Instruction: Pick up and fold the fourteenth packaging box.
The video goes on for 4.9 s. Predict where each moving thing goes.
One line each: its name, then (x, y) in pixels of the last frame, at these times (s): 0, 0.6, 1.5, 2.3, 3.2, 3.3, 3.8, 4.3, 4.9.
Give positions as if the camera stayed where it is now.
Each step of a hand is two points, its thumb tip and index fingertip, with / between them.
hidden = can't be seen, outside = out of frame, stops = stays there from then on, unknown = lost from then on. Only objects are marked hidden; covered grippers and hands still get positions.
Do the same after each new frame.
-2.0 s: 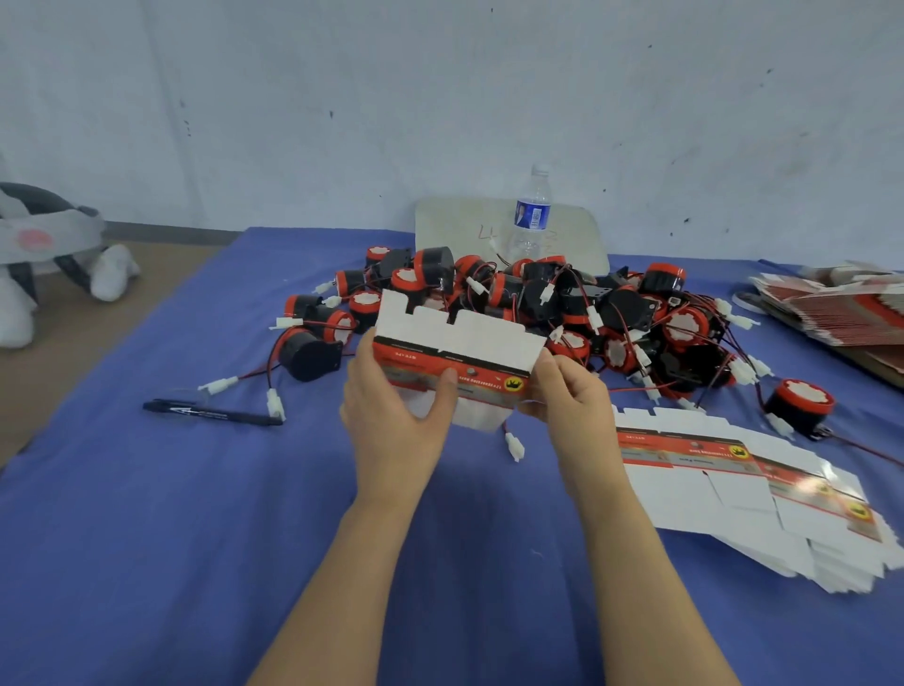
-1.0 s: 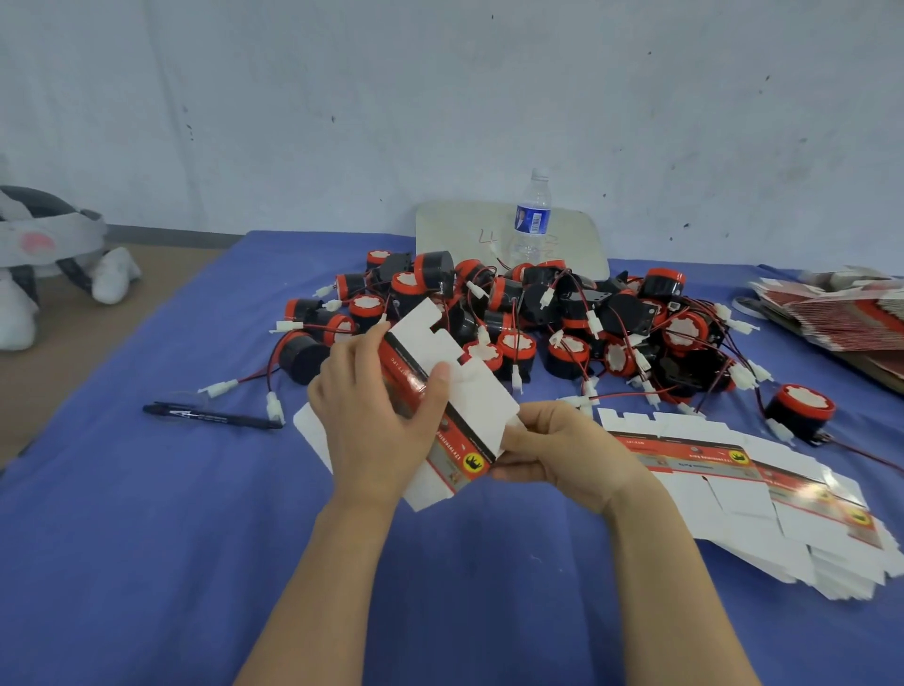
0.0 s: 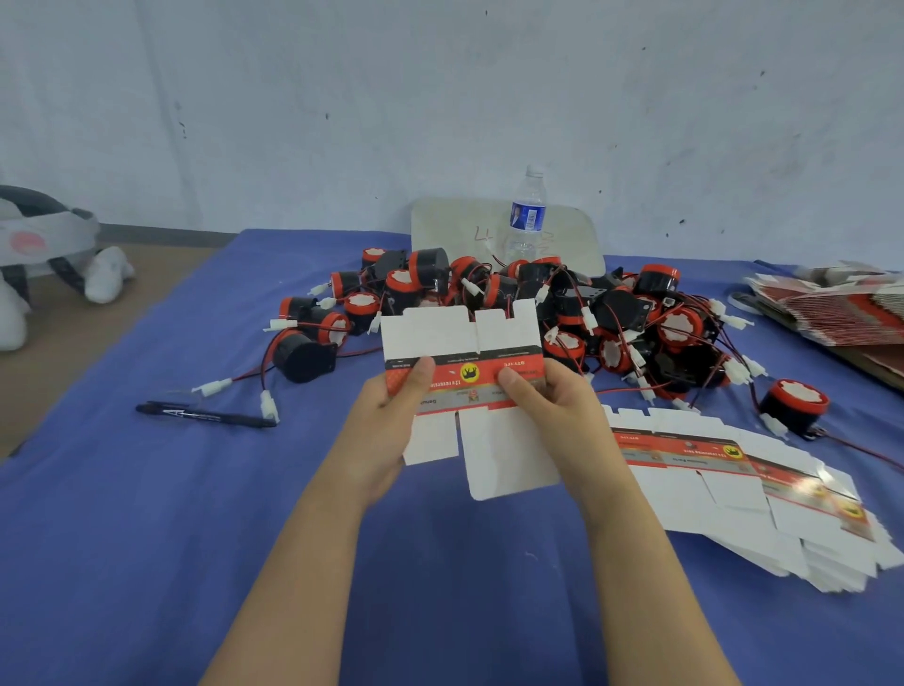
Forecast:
red and white packaging box: (466, 385) (463, 390) (484, 427) (486, 436) (466, 404) (464, 402) (464, 405) (441, 387) (468, 402)
left hand: (435, 358)/(453, 362) (452, 361)/(436, 318) (500, 387)/(478, 384) (464, 346)/(485, 359) (447, 407)/(458, 345) (442, 406)/(455, 345) (444, 407)/(462, 354) (422, 395)/(434, 344) (458, 392)/(432, 335)
right hand: (501, 368)/(497, 369) (491, 375)/(499, 325) (525, 358)/(480, 366) (498, 402)/(466, 403) (477, 399)/(469, 364) (483, 401)/(471, 356) (474, 407)/(474, 361) (478, 384)/(467, 342) (476, 378)/(476, 360)

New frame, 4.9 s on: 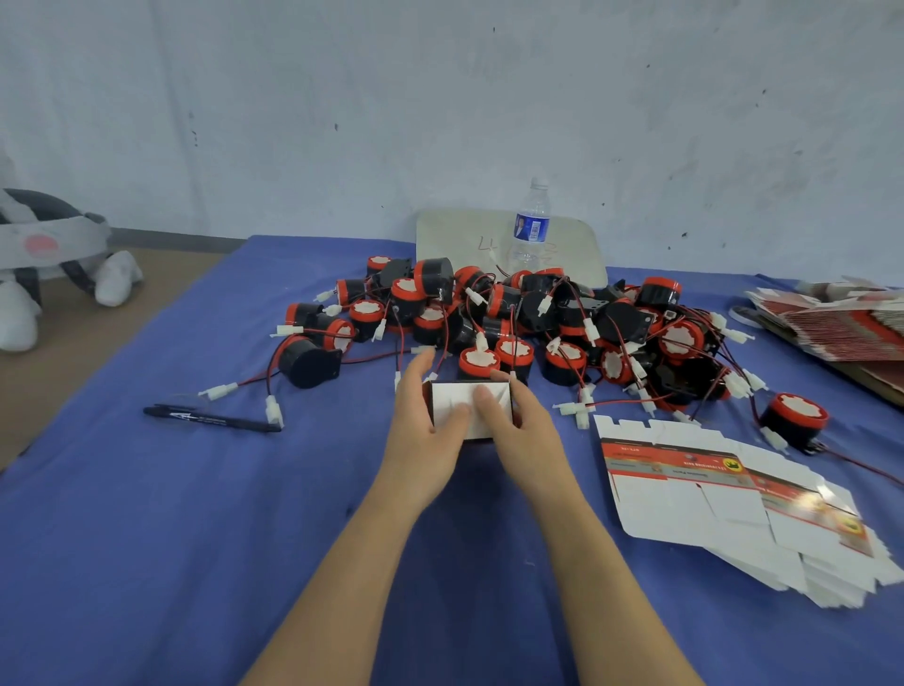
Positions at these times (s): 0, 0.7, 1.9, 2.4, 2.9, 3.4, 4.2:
red and white packaging box: (470, 410) (454, 398) (462, 388) (429, 430) (425, 433) (421, 447) (428, 465)
left hand: (460, 401)/(435, 344) (442, 385)/(423, 344) (441, 362)/(448, 369) (390, 419)/(373, 364) (384, 420)/(385, 454) (407, 374)/(419, 393) (406, 383)/(410, 387)
right hand: (478, 387)/(478, 369) (481, 386)/(474, 354) (465, 411)/(449, 414) (458, 416)/(443, 402) (451, 428)/(470, 372) (449, 382)/(433, 363) (450, 397)/(441, 396)

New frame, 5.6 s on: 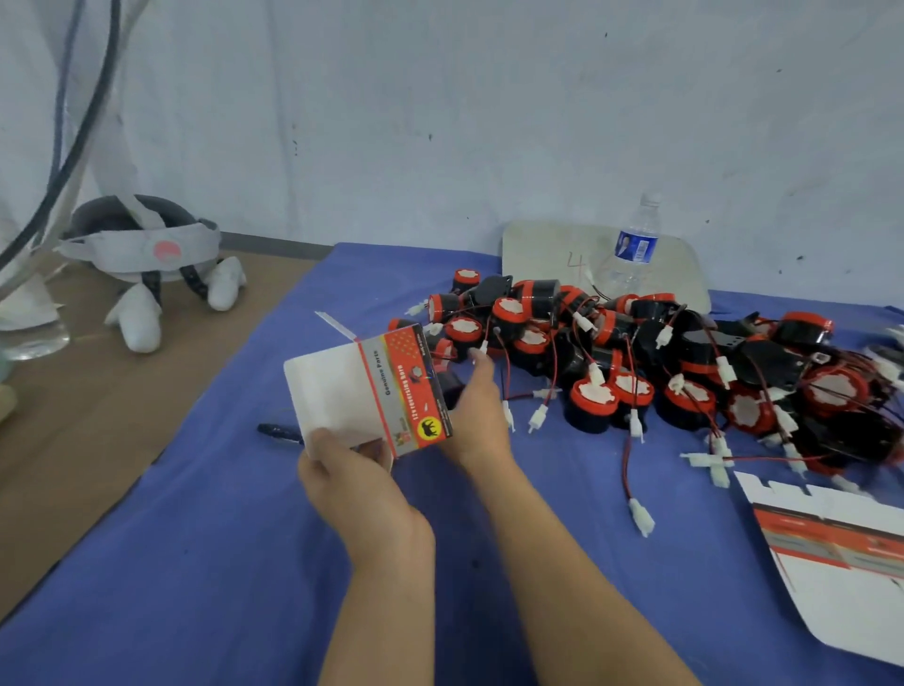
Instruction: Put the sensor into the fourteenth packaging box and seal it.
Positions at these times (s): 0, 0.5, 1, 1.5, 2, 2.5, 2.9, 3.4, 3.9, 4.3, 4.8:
red and white packaging box: (395, 392) (570, 484) (560, 517) (559, 525) (582, 478) (599, 491) (595, 491) (581, 484) (584, 485) stops
black and red wired sensor: (449, 388) (682, 409) (575, 491) (570, 507) hidden hidden hidden hidden hidden hidden hidden
left hand: (323, 435)/(329, 408) (529, 421)/(544, 414) (516, 409)/(517, 466) (557, 429)/(550, 444) (633, 472)/(631, 470) (607, 495)/(605, 489) (602, 496)/(607, 471) (584, 489)/(590, 454) (588, 486)/(590, 459) (590, 485)/(588, 453) (598, 489)/(601, 454)
right hand: (415, 398)/(460, 348) (627, 427)/(691, 374) (545, 482)/(554, 454) (552, 476)/(574, 503) (600, 461)/(593, 464) (699, 429)/(712, 412) (691, 411)/(692, 399) (637, 435)/(634, 415) (643, 436)/(637, 393) (672, 450)/(656, 420) (633, 445)/(632, 423)

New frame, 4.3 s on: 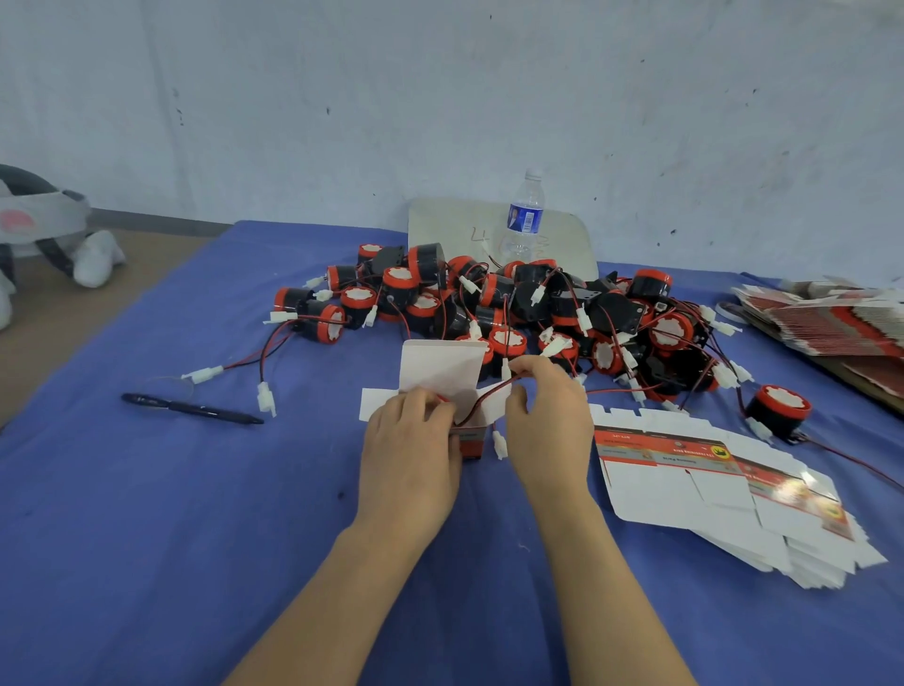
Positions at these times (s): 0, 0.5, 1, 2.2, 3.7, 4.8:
left hand: (452, 419)/(454, 393) (459, 422)/(465, 393) (459, 424)/(466, 392) (464, 417)/(471, 396) (465, 424)/(478, 386) (466, 428)/(447, 381)
right hand: (523, 383)/(512, 360) (489, 381)/(489, 362) (469, 377)/(458, 360) (500, 385)/(492, 377) (491, 413)/(475, 412) (477, 406)/(471, 407)

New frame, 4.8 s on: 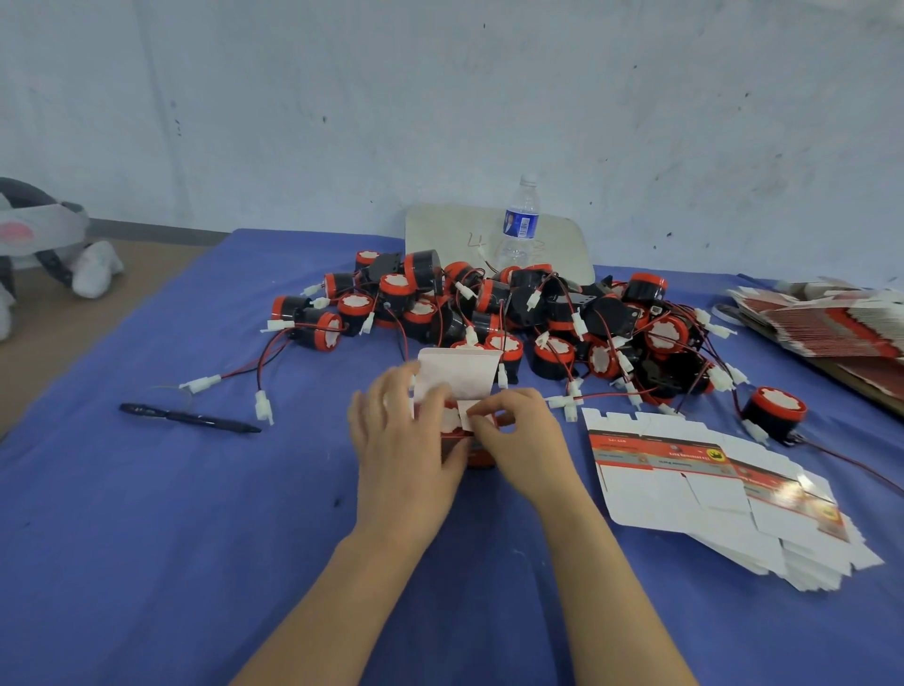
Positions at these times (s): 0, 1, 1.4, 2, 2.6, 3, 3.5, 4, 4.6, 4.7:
red and white packaging box: (458, 427) (451, 428) (449, 437) (452, 445) (449, 438) (446, 429) stops
left hand: (462, 435)/(442, 388) (422, 415)/(416, 355) (421, 422)/(435, 419) (446, 463)/(447, 410) (441, 437)/(452, 406) (431, 428)/(445, 399) (430, 421)/(446, 395) (430, 413)/(442, 396) (420, 405)/(430, 383) (417, 403)/(422, 375)
right hand: (474, 412)/(467, 413) (470, 416)/(488, 347) (470, 434)/(464, 409) (449, 465)/(455, 414) (448, 438)/(450, 405) (451, 427)/(444, 398) (454, 420)/(446, 397) (455, 417)/(446, 395) (472, 402)/(462, 387) (472, 400)/(462, 387)

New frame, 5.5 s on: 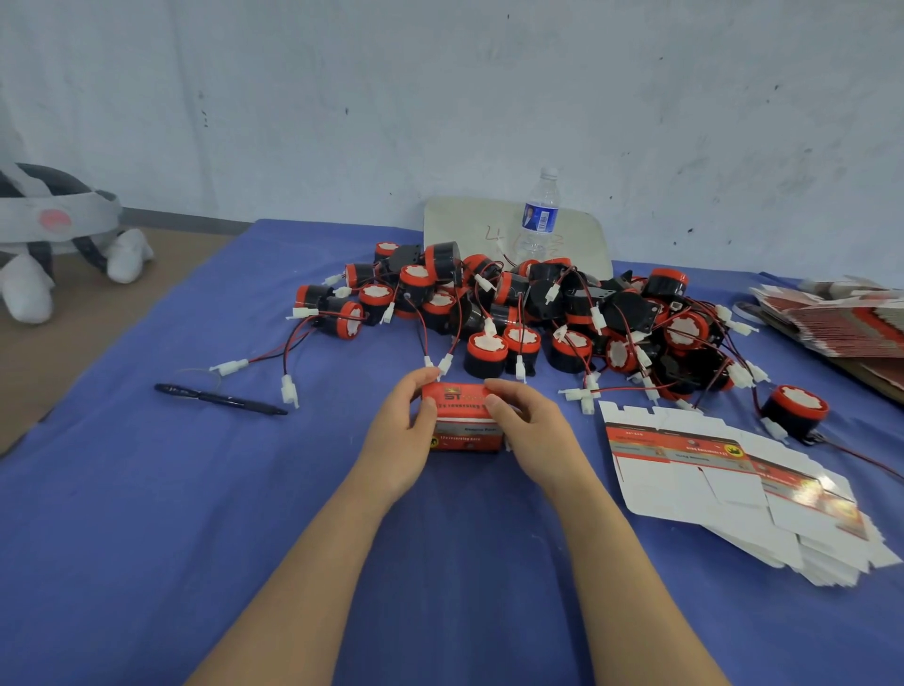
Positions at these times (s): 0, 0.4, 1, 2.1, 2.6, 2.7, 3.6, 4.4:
red and white packaging box: (463, 417) (464, 417) (460, 412) (461, 414) (458, 383) (464, 377) hidden hidden
left hand: (428, 393)/(440, 364) (428, 394)/(435, 363) (447, 387)/(413, 363) (432, 394)/(410, 375) (452, 383)/(421, 341) (456, 377)/(426, 335) unknown
right hand: (489, 390)/(482, 377) (489, 395)/(483, 381) (493, 389)/(489, 375) (493, 393)/(496, 375) (483, 382)/(498, 343) (489, 374)/(503, 333) unknown

